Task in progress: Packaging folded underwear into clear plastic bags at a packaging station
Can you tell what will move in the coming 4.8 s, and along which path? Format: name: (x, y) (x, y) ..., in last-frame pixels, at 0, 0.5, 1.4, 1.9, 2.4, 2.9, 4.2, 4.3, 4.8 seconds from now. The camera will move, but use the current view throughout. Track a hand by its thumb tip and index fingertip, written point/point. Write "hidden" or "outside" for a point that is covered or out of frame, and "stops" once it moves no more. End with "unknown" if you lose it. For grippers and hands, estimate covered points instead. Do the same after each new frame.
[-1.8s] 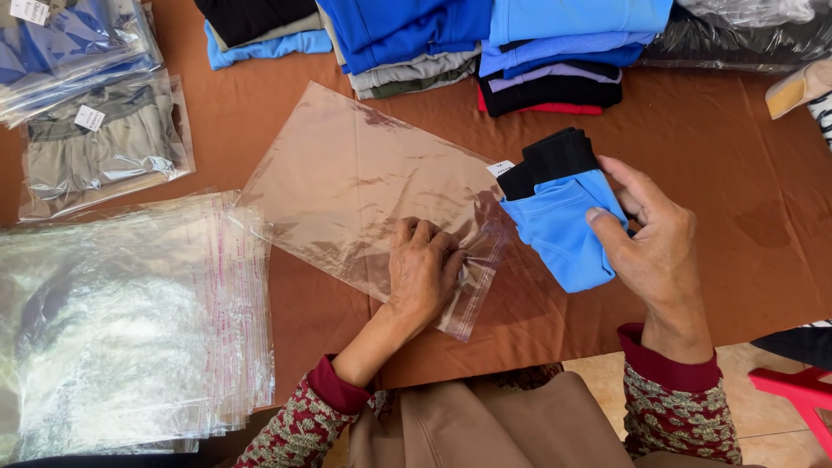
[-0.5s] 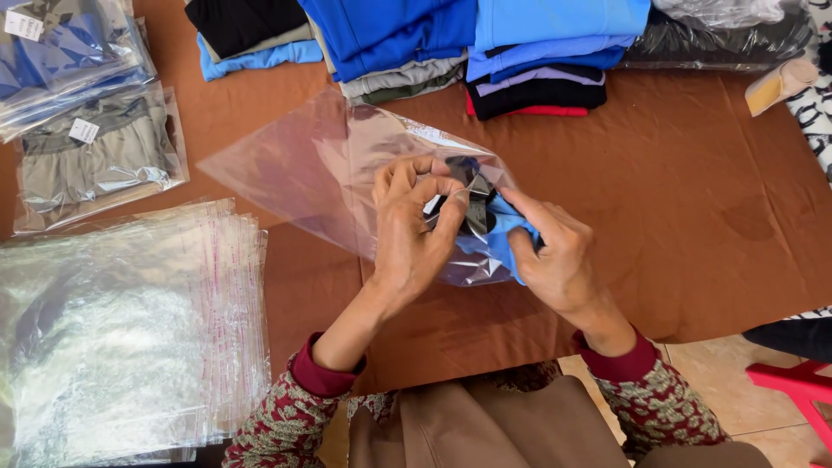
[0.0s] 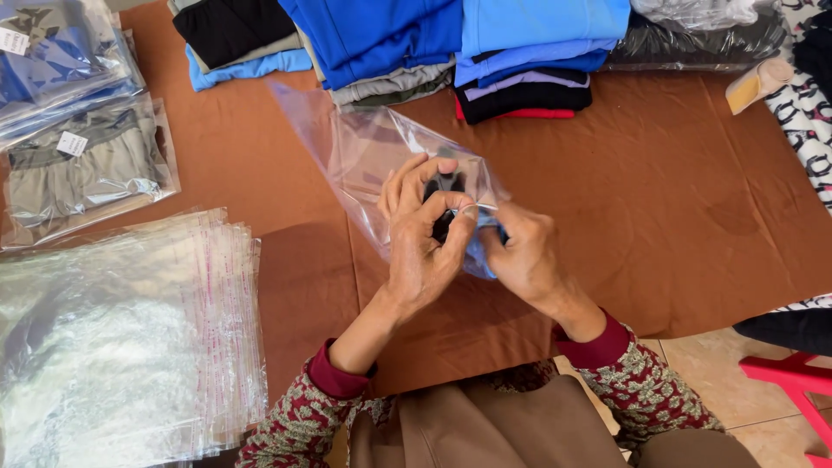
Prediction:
light blue boxer briefs with black waistband: (465, 218) (457, 199) (402, 193) (385, 202) (386, 199) (387, 201) (395, 211) (398, 214) (447, 244)
clear plastic bag: (387, 175) (383, 177) (359, 190) (363, 195) (361, 211) (359, 212) (367, 207) (373, 209) (428, 237)
left hand: (475, 208)/(471, 214) (446, 195)/(449, 202) (484, 240)/(480, 239) (474, 225)/(470, 223) (455, 216)/(445, 205) (327, 172)/(341, 157) (406, 200)/(363, 161) (406, 201)/(363, 162) (377, 199)/(338, 172)
right hand: (486, 224)/(476, 192) (475, 200)/(461, 164) (474, 203)/(450, 179) (489, 240)/(480, 222) (422, 236)/(402, 205) (425, 227)/(406, 178) (401, 208)/(375, 168) (405, 215)/(387, 167) (505, 281)/(494, 235)

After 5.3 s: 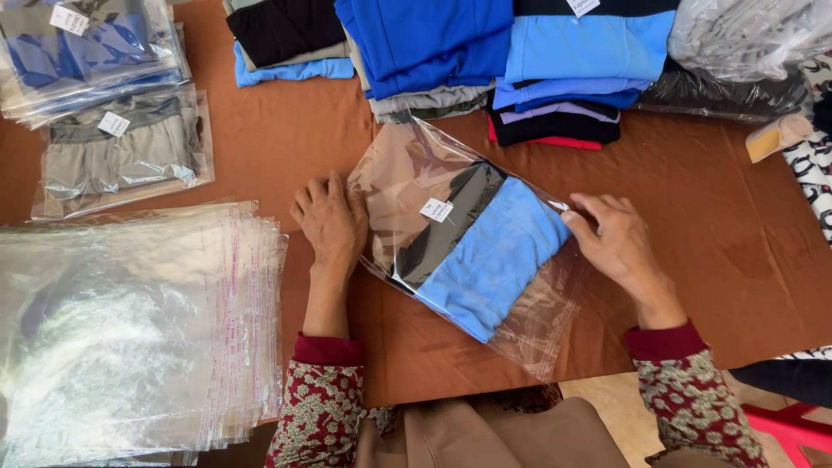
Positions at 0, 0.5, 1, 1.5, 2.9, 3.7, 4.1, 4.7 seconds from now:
light blue boxer briefs with black waistband: (484, 250) (462, 265) (471, 262) (466, 265) (435, 272) (427, 261) (422, 257) (420, 258)
clear plastic bag: (465, 244) (455, 252) (461, 258) (464, 255) (436, 261) (428, 253) (422, 249) (419, 246)
left hand: (358, 191)/(337, 177) (353, 156)/(341, 152) (350, 195)/(334, 198) (358, 201)/(350, 220) (360, 206)/(358, 204) (337, 189)/(340, 191) (328, 186)/(333, 190) (325, 182)/(331, 190)
right hand: (573, 218)/(572, 202) (568, 263)/(565, 270) (506, 175)/(504, 175) (522, 179)/(520, 185) (509, 188)/(508, 194) (506, 198)/(501, 197) (504, 202)/(498, 205) (505, 203)/(500, 208)

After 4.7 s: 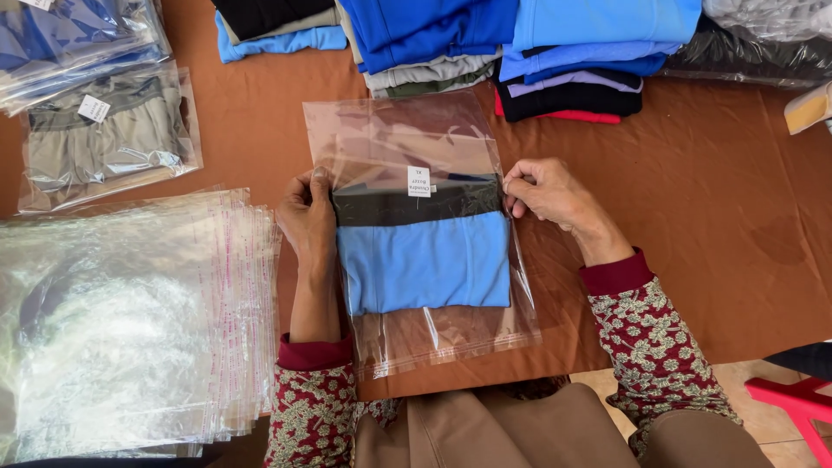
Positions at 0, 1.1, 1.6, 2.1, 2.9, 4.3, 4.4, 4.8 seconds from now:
light blue boxer briefs with black waistband: (421, 247) (425, 236) (428, 237) (434, 243) (397, 208) (423, 215) (423, 211) (423, 219)
clear plastic bag: (420, 234) (424, 228) (428, 230) (455, 256) (424, 179) (476, 253) (476, 252) (472, 260)
left hand: (320, 170)/(326, 177) (361, 231)/(325, 207) (375, 313)/(331, 260) (311, 275)/(269, 210) (279, 176)/(238, 135) (467, 259)/(419, 203) (467, 259)/(420, 202) (459, 258)/(413, 196)
right hand: (510, 187)/(506, 192) (512, 221)/(512, 226) (525, 263)/(521, 266) (592, 204)/(579, 203) (594, 129)/(582, 124) (436, 219)/(433, 171) (435, 218)/(433, 170) (442, 212)/(441, 167)

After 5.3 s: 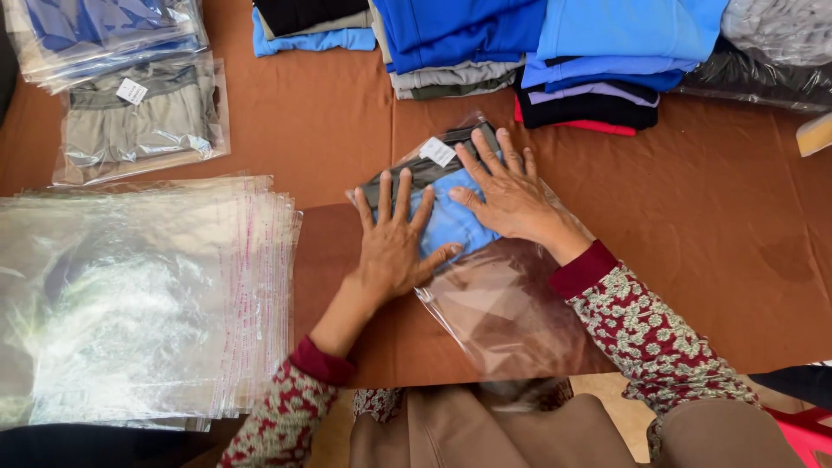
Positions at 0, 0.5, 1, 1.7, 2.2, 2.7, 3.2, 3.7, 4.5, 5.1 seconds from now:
light blue boxer briefs with black waistband: (445, 202) (453, 178) (450, 177) (455, 176) (452, 174) (450, 174) (456, 174) stops
clear plastic bag: (478, 254) (476, 250) (469, 243) (472, 238) (471, 239) (468, 238) (476, 241) (478, 244) stops
left hand: (460, 249)/(429, 191) (458, 186)/(429, 140) (459, 187)/(421, 144) (460, 191)/(418, 136) (459, 194)/(420, 138) (470, 209)/(440, 160) (453, 201)/(423, 171) (404, 250)/(382, 254) (391, 257)/(378, 236) (390, 267)/(376, 242)
right hand: (459, 191)/(463, 148) (475, 179)/(488, 138) (465, 180)/(476, 133) (482, 181)/(497, 131) (477, 181)/(492, 131) (468, 190)/(482, 151) (544, 177)/(557, 184) (560, 227)/(570, 231) (556, 232)/(559, 230) (561, 227)/(564, 190)

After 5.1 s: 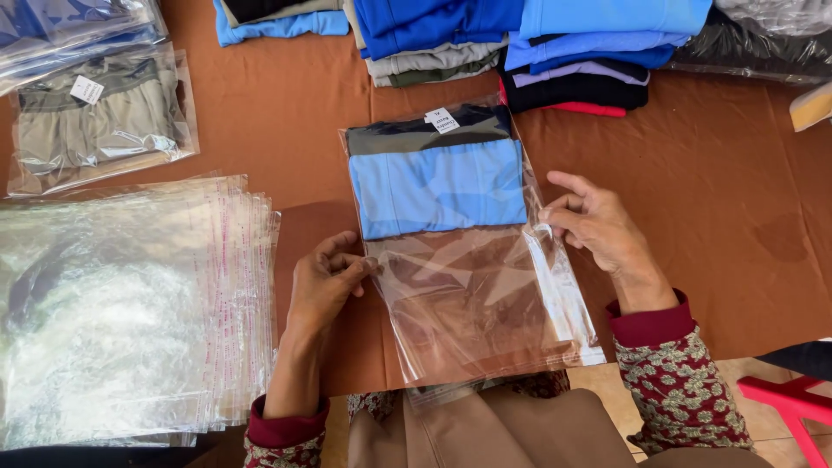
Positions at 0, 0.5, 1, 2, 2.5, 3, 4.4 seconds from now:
light blue boxer briefs with black waistband: (437, 173) (437, 171) (452, 189) (461, 121) (456, 224) (454, 220) (455, 229)
clear plastic bag: (464, 242) (465, 241) (459, 229) (461, 127) (460, 227) stops
left hand: (371, 267)/(357, 240) (377, 252)/(377, 250) (359, 233)/(350, 223) (366, 192)/(358, 193) (374, 302)/(374, 295) (462, 273)/(433, 207) (499, 247)/(465, 172)
right hand: (547, 218)/(550, 178) (543, 217)/(540, 213) (572, 199)/(578, 188) (596, 179)/(601, 167) (580, 271)/(567, 260) (483, 232)/(488, 183) (451, 225)/(453, 175)

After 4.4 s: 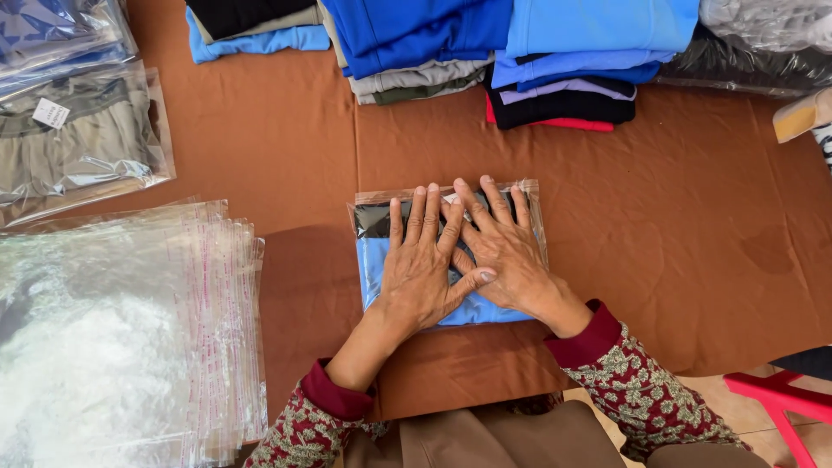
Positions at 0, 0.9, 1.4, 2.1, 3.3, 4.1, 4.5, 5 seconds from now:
left hand: (495, 277)/(457, 198) (494, 276)/(452, 199) (493, 277)/(453, 199) (493, 276)/(451, 199) (456, 255)/(410, 189) (451, 253)/(407, 191) (455, 316)/(415, 240) (449, 322)/(411, 251)
right hand: (444, 253)/(445, 201) (442, 248)/(441, 198) (443, 249)/(440, 196) (443, 250)/(440, 199) (474, 262)/(485, 201) (486, 262)/(502, 204) (492, 304)/(505, 244) (492, 309)/(504, 249)

